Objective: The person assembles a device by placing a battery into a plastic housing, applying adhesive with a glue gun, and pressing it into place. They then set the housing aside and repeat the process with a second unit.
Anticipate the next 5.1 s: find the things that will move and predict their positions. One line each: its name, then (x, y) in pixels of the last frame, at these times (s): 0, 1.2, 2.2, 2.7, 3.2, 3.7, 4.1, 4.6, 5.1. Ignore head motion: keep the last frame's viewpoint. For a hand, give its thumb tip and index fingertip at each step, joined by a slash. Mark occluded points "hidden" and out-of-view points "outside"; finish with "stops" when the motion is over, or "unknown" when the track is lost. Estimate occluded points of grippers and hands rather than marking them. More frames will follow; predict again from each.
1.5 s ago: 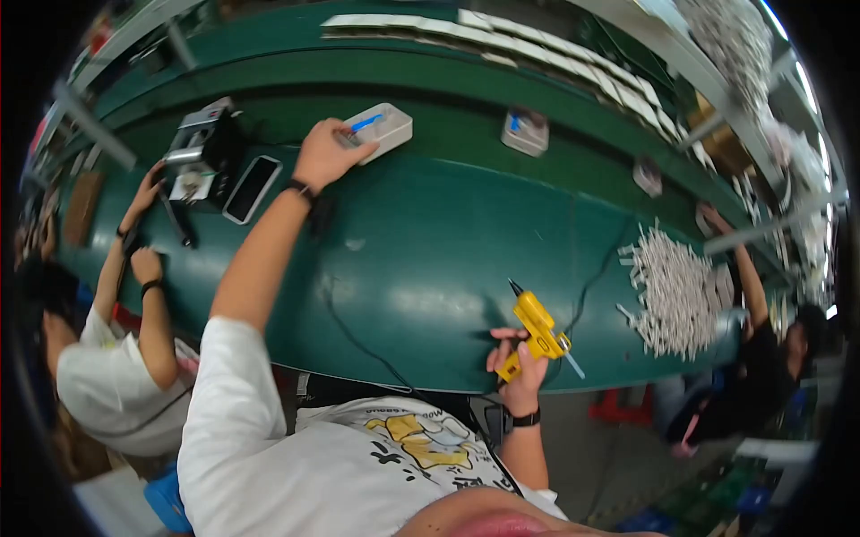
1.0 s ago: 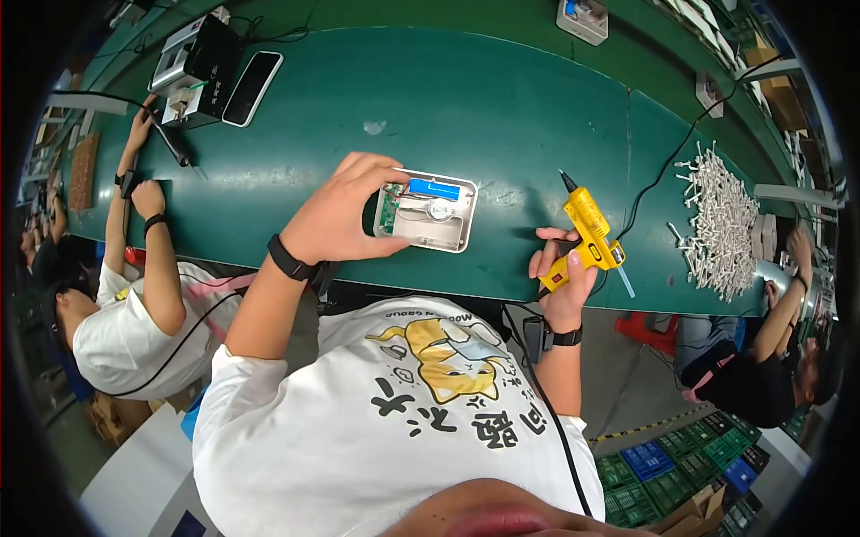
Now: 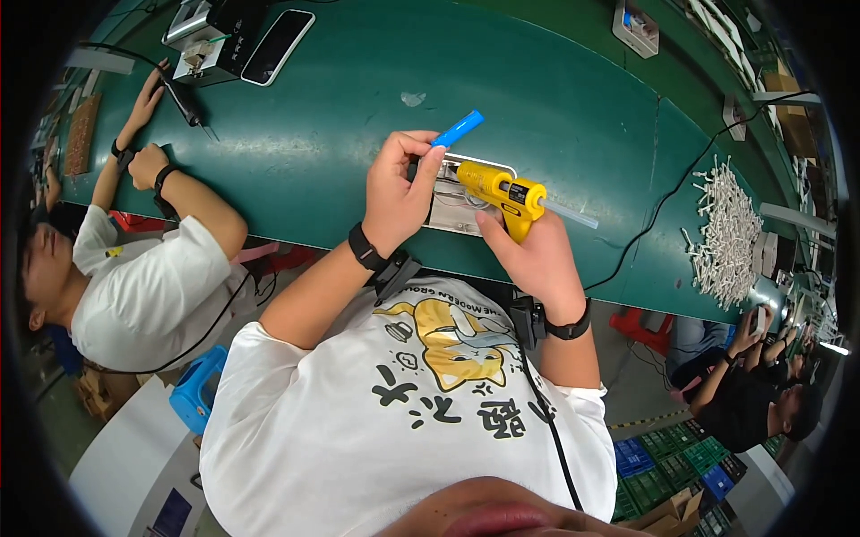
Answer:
yellow hot glue gun: (503, 192) (559, 220) (559, 224) (556, 226) (520, 210) (534, 206) (610, 234) (591, 232) (582, 221)
white plastic device housing: (465, 196) (465, 196) (468, 202) (467, 203) (467, 202) (467, 203) (463, 129) outside outside
blue cylindrical battery: (458, 130) (479, 175) (479, 181) (478, 180) (471, 177) (466, 179) (460, 109) outside outside
left hand: (440, 151)/(431, 151) (459, 181)/(445, 177) (460, 175)/(464, 167) (450, 179)/(462, 161) (436, 184)/(461, 162) (430, 180)/(454, 159) (417, 105)/(438, 92) (464, 75)/(469, 69) (407, 89)/(378, 110)
right hand: (484, 222)/(496, 222) (534, 239)/(543, 246) (529, 243)/(541, 249) (522, 247)/(537, 252) (494, 227)/(506, 231) (509, 231)/(513, 229) (595, 248)/(592, 237) (566, 244)/(581, 211) (561, 240)/(574, 202)

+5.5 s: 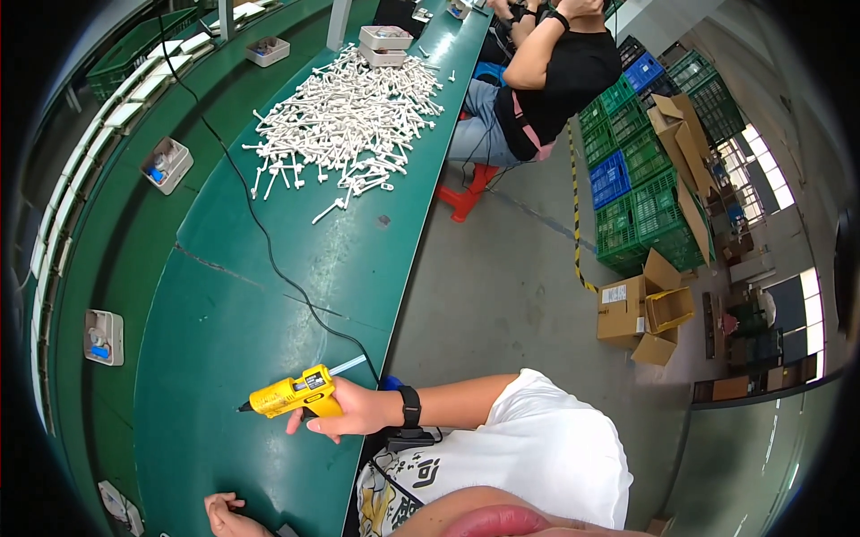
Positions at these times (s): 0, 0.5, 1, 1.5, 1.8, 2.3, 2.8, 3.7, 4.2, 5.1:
yellow hot glue gun: (294, 393) (296, 390) (293, 387) (300, 382) (318, 358) (310, 362) (289, 386) stops
white plastic device housing: (120, 507) (120, 507) (120, 507) (120, 507) (120, 507) (120, 507) (117, 487) (187, 497) (227, 492) (268, 498)
blue cylindrical battery: (118, 499) (118, 499) (118, 499) (118, 499) (118, 499) (118, 499) (115, 482) (183, 485) (210, 489) (240, 481)
left hand: (207, 498)/(231, 505) (214, 496)/(216, 490) (218, 499)/(224, 485) (221, 495)/(228, 488) (229, 473)/(239, 480) (180, 487)/(161, 478) (134, 508)/(122, 505) (221, 511)/(206, 515) (256, 512)/(204, 489) (244, 497)/(235, 497)
right hand: (312, 427)/(278, 399) (313, 425)/(279, 396) (311, 423)/(277, 395) (318, 416)/(285, 393) (335, 388)/(311, 373) (332, 387)/(314, 376) (309, 411)/(278, 385) (309, 418)/(276, 397) (311, 418)/(278, 397) (308, 413)/(288, 396)

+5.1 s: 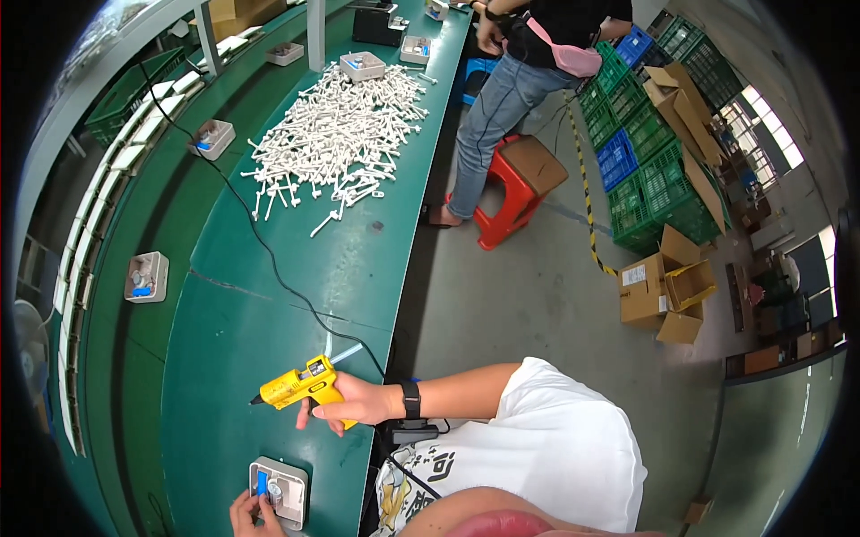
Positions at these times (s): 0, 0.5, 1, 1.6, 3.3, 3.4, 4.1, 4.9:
yellow hot glue gun: (301, 384) (300, 381) (298, 377) (296, 425) (269, 435) (269, 434) (264, 425) (272, 428)
blue cylindrical battery: (262, 483) (260, 483) (261, 502) (259, 533) (258, 518) (258, 517) (259, 503) (259, 500)
left hand: (264, 498)/(256, 498) (264, 495)/(255, 492) (271, 501)/(261, 500) (275, 521)/(264, 520) (273, 494)/(260, 492) (273, 493)/(261, 492) (268, 489)/(262, 490) (268, 486)/(259, 477)
right hand: (315, 412)/(297, 398) (317, 412)/(290, 393) (313, 404)/(290, 386) (314, 442)/(298, 435) (285, 459)/(290, 439) (284, 459)/(290, 439) (280, 448)/(289, 430) (291, 454)/(298, 435)

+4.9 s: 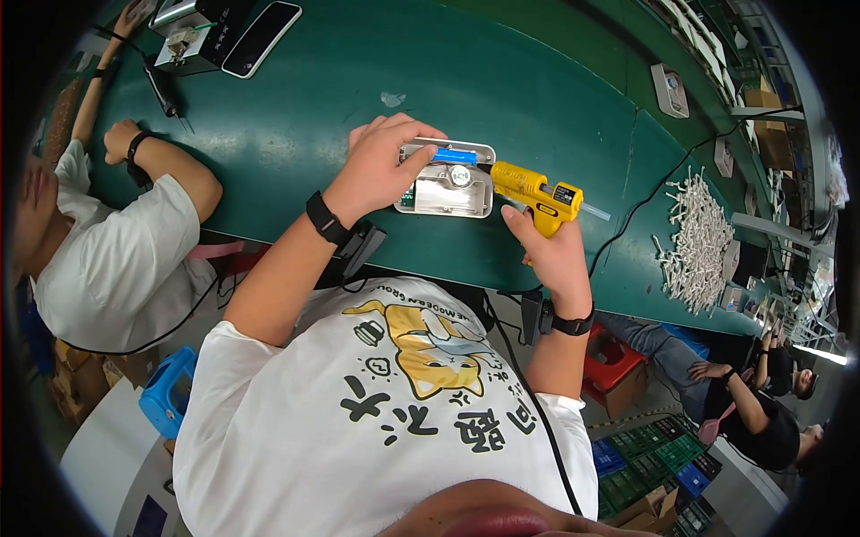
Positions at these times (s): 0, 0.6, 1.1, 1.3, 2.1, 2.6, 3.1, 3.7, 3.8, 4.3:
yellow hot glue gun: (536, 192) (532, 187) (515, 176) (514, 184) (504, 180) (503, 181) (544, 202) (579, 225) (579, 221) (578, 105)
white plastic device housing: (445, 179) (442, 173) (429, 165) (432, 173) (440, 186) (443, 188) (439, 184) outside stops
blue cylindrical battery: (453, 156) (452, 153) (422, 142) (424, 148) (439, 162) (441, 163) (446, 161) outside stops
left hand: (429, 152)/(438, 142) (428, 151)/(435, 140) (404, 148)/(421, 127) (407, 155)/(429, 133) (410, 170)/(439, 147) (409, 172)/(441, 148) (399, 164)/(423, 143) (457, 32)/(456, 11) (448, 40)/(449, 23) (478, 85)/(462, 95)
right hand: (506, 210)/(518, 217) (503, 205)/(514, 210) (486, 206)/(497, 208) (487, 213)/(497, 214) (481, 203)/(483, 208) (472, 204)/(481, 209) (520, 227)/(522, 226) (559, 240)/(559, 231) (560, 234)/(558, 226) (575, 115)/(560, 108)

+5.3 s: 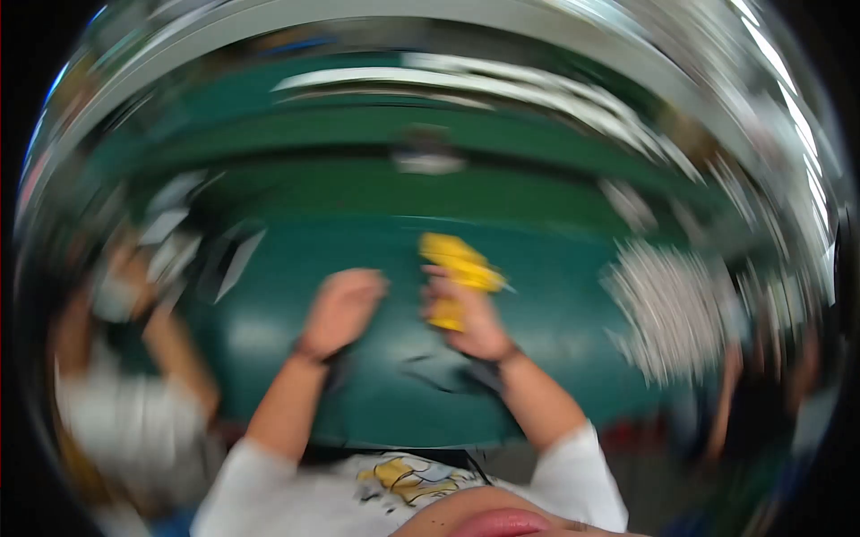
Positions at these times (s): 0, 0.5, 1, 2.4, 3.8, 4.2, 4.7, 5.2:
yellow hot glue gun: (460, 266) (452, 256) (450, 252) (448, 253) (488, 259) (490, 264) (472, 266) (463, 260)
left hand: (359, 289)/(375, 293) (347, 275)/(332, 296) (340, 285)/(328, 278) (339, 273)/(326, 282) (405, 307)/(391, 317) (402, 316)/(386, 322) (374, 303)/(349, 307) (382, 308)/(361, 314)
right hand: (439, 284)/(429, 272) (433, 269)/(429, 266) (426, 265)/(421, 261) (427, 267)/(422, 264) (483, 265)/(469, 261) (481, 270)/(466, 265) (456, 274)/(447, 277) (441, 277)/(434, 273)

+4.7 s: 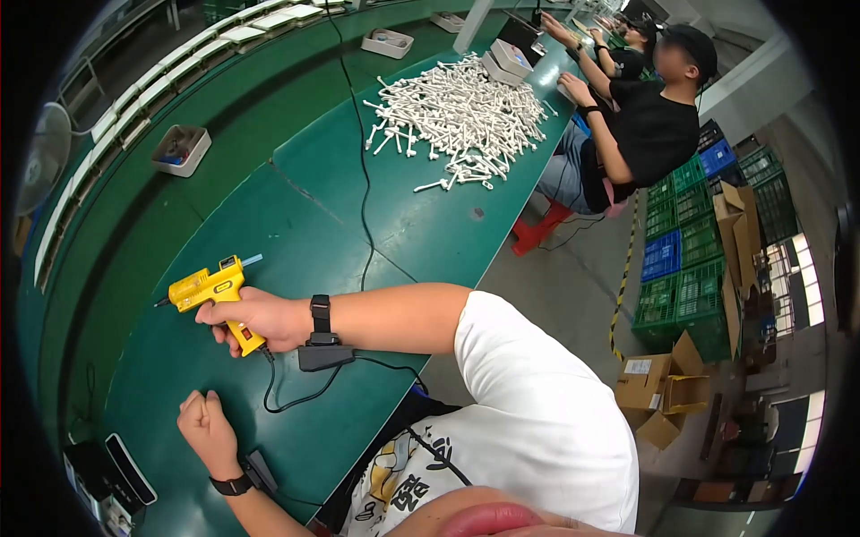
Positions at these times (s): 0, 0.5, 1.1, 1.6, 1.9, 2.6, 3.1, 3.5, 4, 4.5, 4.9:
left hand: (206, 393)/(199, 421) (209, 394)/(206, 417) (236, 380)/(241, 378) (254, 368)/(258, 372) (248, 363)/(254, 369) (248, 367)/(255, 366) (255, 369)/(259, 366) (253, 367)/(257, 362) (253, 369)/(257, 366) stops
right hand: (202, 313)/(205, 319) (197, 330)/(195, 329) (207, 342)/(197, 333) (227, 315)/(213, 308) (223, 314)/(210, 304) (226, 316)/(214, 312) (225, 307)/(212, 303) (225, 310)/(211, 308) (224, 310)/(212, 306) (222, 311)/(212, 305) (228, 315)/(217, 309)

